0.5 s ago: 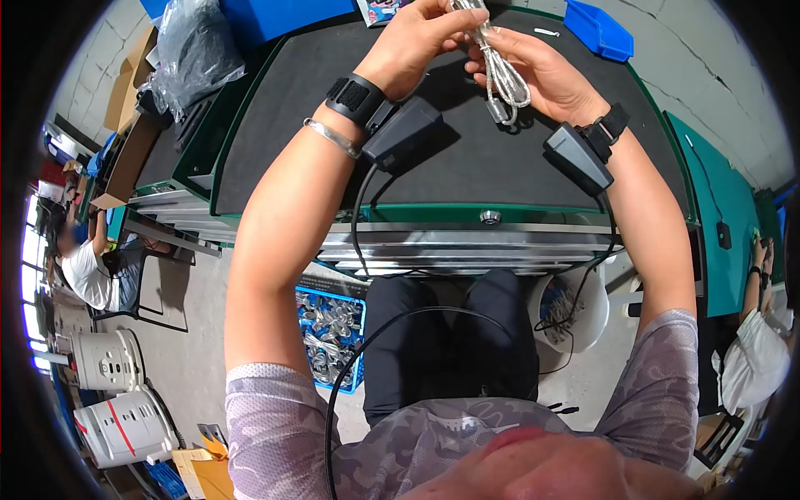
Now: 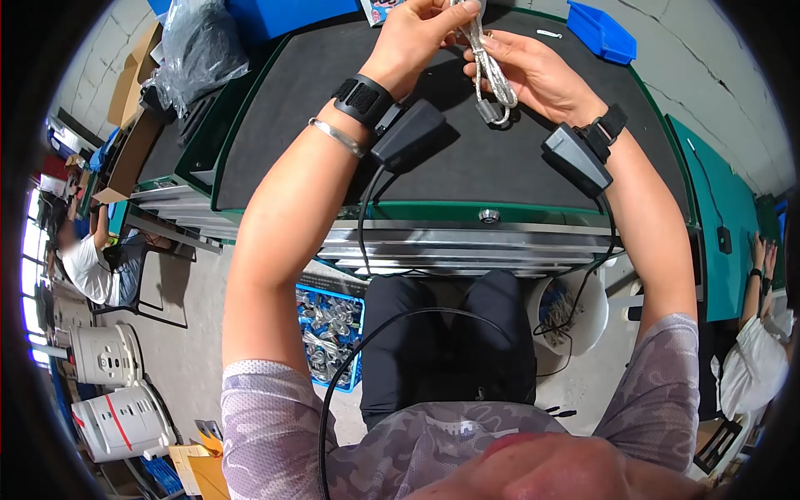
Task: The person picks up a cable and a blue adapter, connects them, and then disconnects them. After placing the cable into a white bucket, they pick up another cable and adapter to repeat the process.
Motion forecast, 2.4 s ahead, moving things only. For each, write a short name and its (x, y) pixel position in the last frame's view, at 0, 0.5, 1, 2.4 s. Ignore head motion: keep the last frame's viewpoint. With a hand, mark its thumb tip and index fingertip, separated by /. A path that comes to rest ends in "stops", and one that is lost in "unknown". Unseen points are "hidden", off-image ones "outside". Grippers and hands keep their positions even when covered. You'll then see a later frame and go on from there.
bundled silver cable: (485, 60) (498, 42) (492, 45) (492, 33)
left hand: (468, 5)/(462, 16) outside/(470, 8) (469, 12)/(473, 9) outside
right hand: (490, 38)/(464, 45) (494, 37)/(478, 23) (493, 37)/(471, 29) (500, 49)/(494, 9)

